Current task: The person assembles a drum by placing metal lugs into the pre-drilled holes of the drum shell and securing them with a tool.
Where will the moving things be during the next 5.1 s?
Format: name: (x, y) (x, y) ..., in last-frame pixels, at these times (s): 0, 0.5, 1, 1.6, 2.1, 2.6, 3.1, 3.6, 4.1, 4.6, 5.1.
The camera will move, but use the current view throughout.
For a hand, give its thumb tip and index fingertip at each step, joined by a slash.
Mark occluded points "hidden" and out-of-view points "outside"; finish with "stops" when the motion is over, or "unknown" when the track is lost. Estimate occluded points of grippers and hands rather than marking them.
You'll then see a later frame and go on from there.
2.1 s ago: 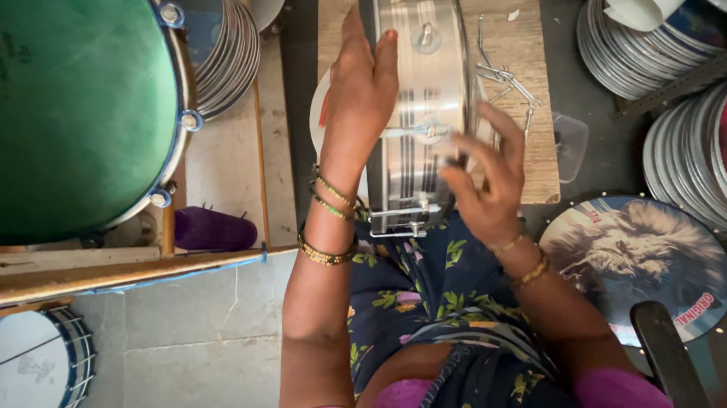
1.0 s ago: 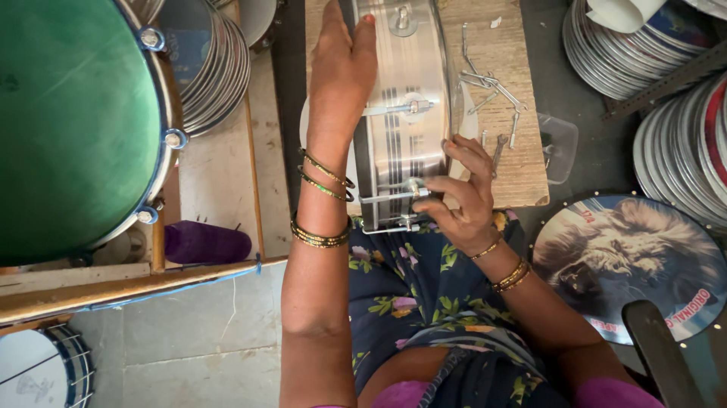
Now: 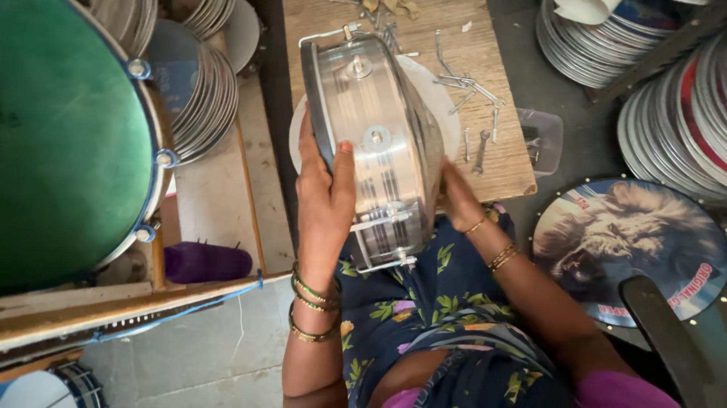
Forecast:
steel drum shell with black rim: (373, 150) (364, 153) (347, 135) (375, 106) (388, 98) (400, 99) (392, 97) (372, 125) (364, 135) stops
metal hook tension rod: hidden hidden hidden hidden hidden (469, 74) (489, 82) (473, 153) (437, 152) (402, 176) (420, 134)
left hand: (341, 146)/(307, 104) (332, 111)/(319, 77) (322, 148)/(286, 110) (337, 140)/(308, 105) (354, 134)/(320, 105) (374, 132)/(340, 99) (368, 120)/(333, 66) (355, 128)/(350, 93) (349, 134)/(341, 98) (352, 130)/(346, 95) (346, 120)/(337, 86)
right hand: (446, 158)/(427, 162) (414, 184)/(395, 190) (416, 152)/(393, 155) (463, 122)/(460, 115) (462, 88)/(451, 70) (455, 97)/(454, 94) (485, 99)/(493, 70) (494, 136)/(502, 114) (453, 159)/(462, 146) (420, 202)/(400, 179) (435, 133)/(431, 113)

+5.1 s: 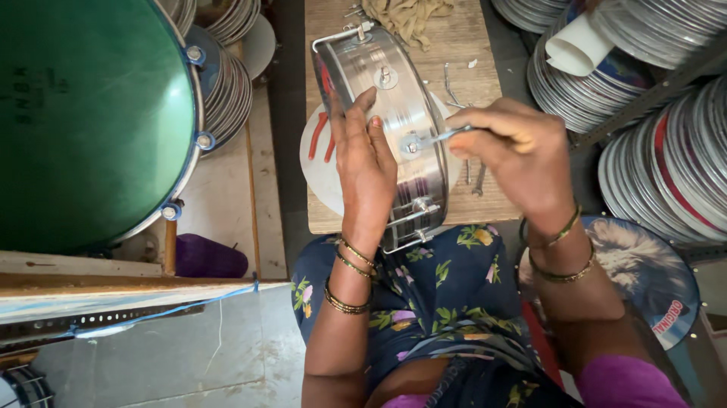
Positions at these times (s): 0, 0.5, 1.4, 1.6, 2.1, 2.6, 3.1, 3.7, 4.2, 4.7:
steel drum shell with black rim: (386, 134) (387, 129) (391, 127) (387, 126) (404, 128) (421, 125) (437, 122) (414, 126) (408, 123) (407, 130)
metal hook tension rod: (443, 137) (426, 139) (402, 142) (403, 141) (404, 147) (416, 144) (439, 151) (410, 154) (401, 151) (400, 154)
left hand: (375, 122)/(371, 92) (388, 138)/(364, 105) (384, 142)/(378, 118) (400, 149)/(354, 103) (398, 151)/(345, 104) (408, 149)/(380, 117) (425, 154)/(405, 118) (399, 161)/(370, 127) (392, 158)/(358, 128) (393, 161)/(355, 130)
right hand: (456, 138)/(454, 120) (439, 138)/(444, 128) (427, 146)/(428, 128) (424, 145)/(425, 127) (433, 154)/(439, 142) (448, 145)/(455, 133) (474, 135)/(489, 111) (442, 157)/(439, 150) (449, 162)/(432, 147) (451, 167)/(433, 160)

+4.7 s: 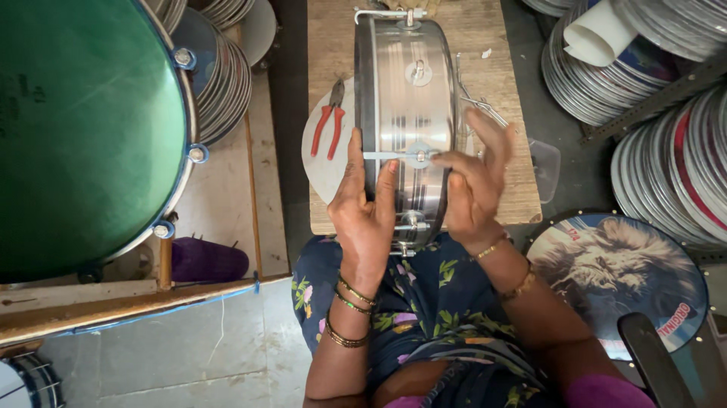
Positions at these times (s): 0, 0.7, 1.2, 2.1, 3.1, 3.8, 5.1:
steel drum shell with black rim: (407, 130) (405, 125) (407, 128) (405, 125) (409, 126) (405, 130) (409, 115)
metal hook tension rod: (399, 156) (400, 150) (403, 153) (404, 151) (410, 152) (405, 150) (400, 195)
left hand: (391, 164)/(349, 129) (390, 160)/(350, 126) (395, 161)/(355, 127) (396, 160)/(356, 127) (398, 162)/(361, 127) (396, 163)/(359, 130) (378, 137)/(351, 114)
right hand: (455, 173)/(435, 162) (479, 178)/(458, 141) (473, 172)/(456, 138) (434, 157)/(439, 146) (433, 155)/(437, 143) (435, 151)/(434, 145) (418, 201)/(421, 183)

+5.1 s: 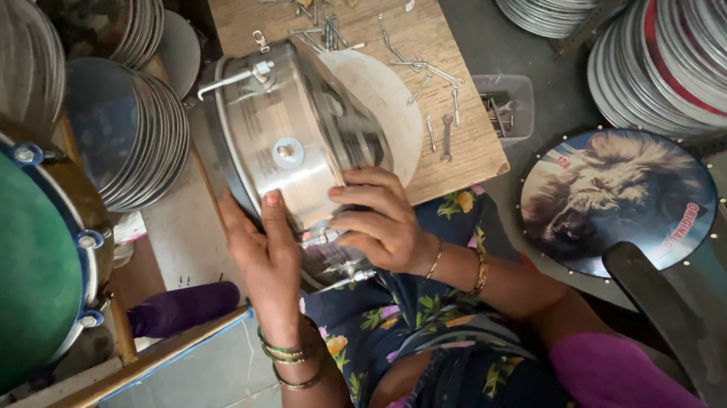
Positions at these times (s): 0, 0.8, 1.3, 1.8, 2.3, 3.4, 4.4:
steel drum shell with black rim: (300, 156) (316, 161) (319, 178) (305, 190) (294, 208) (297, 207) (304, 198)
metal hook tension rod: (320, 238) (355, 270) stops
metal hook tension rod: hidden hidden (427, 74) (388, 146) (319, 204) (326, 184) (319, 191)
left hand: (271, 194)/(241, 174) (306, 217)/(272, 197) (305, 223)/(267, 187) (297, 221)/(254, 190) (297, 232)/(244, 201) (303, 236)/(252, 203) (309, 237)/(239, 203)
right hand: (336, 243)/(337, 221) (412, 107)/(398, 93) (422, 91)/(419, 83) (411, 134)/(411, 113) (312, 203)/(305, 179) (358, 180)/(352, 164) (350, 182)/(351, 168)

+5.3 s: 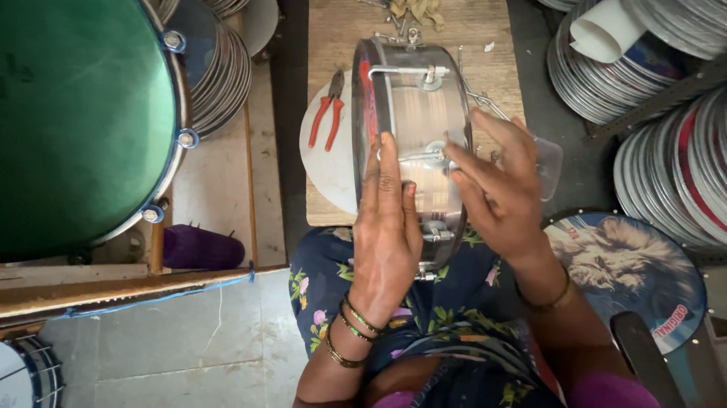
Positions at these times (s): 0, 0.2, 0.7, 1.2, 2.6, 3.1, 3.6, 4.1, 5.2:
metal hook tension rod: (418, 156) (424, 155) (429, 155) (431, 158) (436, 161) (427, 158) (421, 161) (421, 163) (417, 157)
left hand: (409, 186)/(384, 134) (411, 187)/(386, 133) (416, 188)/(392, 134) (412, 188)/(386, 135) (416, 188)/(407, 160) (408, 185)/(399, 158) (404, 186)/(389, 160) (415, 190)/(378, 156) (401, 187)/(354, 141)
right hand: (451, 175)/(448, 147) (467, 165)/(463, 138) (457, 159)/(454, 143) (459, 161)/(458, 139) (471, 156)/(465, 149) (493, 170)/(471, 141) (452, 158)/(445, 137) (453, 164)/(463, 153) (457, 174)/(459, 152)

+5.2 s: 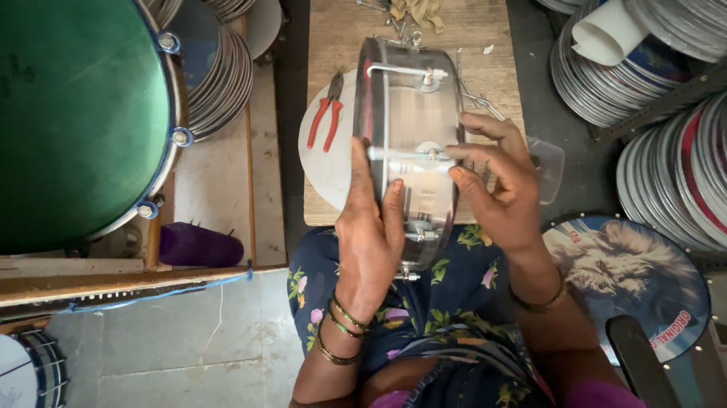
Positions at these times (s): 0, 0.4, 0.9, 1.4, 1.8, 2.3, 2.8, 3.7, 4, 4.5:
steel drum shell with black rim: (409, 150) (393, 151) (395, 151) (397, 150) (400, 147) (404, 148) (402, 149) (397, 156) stops
metal hook tension rod: (411, 155) (389, 148) (397, 155) (399, 150) (409, 157) (410, 160) (403, 160) stops
left hand: (395, 184)/(349, 139) (379, 183)/(325, 138) (385, 185)/(336, 147) (386, 181)/(341, 135) (394, 188)/(357, 142) (394, 187)/(356, 142) (388, 188)/(348, 145) (384, 192)/(345, 150) stops
right hand: (450, 172)/(452, 151) (424, 166)/(429, 145) (432, 158)/(436, 147) (432, 154)/(437, 142) (442, 122)/(447, 101) (453, 150)/(459, 133) (432, 163)/(437, 156) (433, 161)/(436, 157) (434, 158)/(429, 151) (427, 169)/(435, 155)

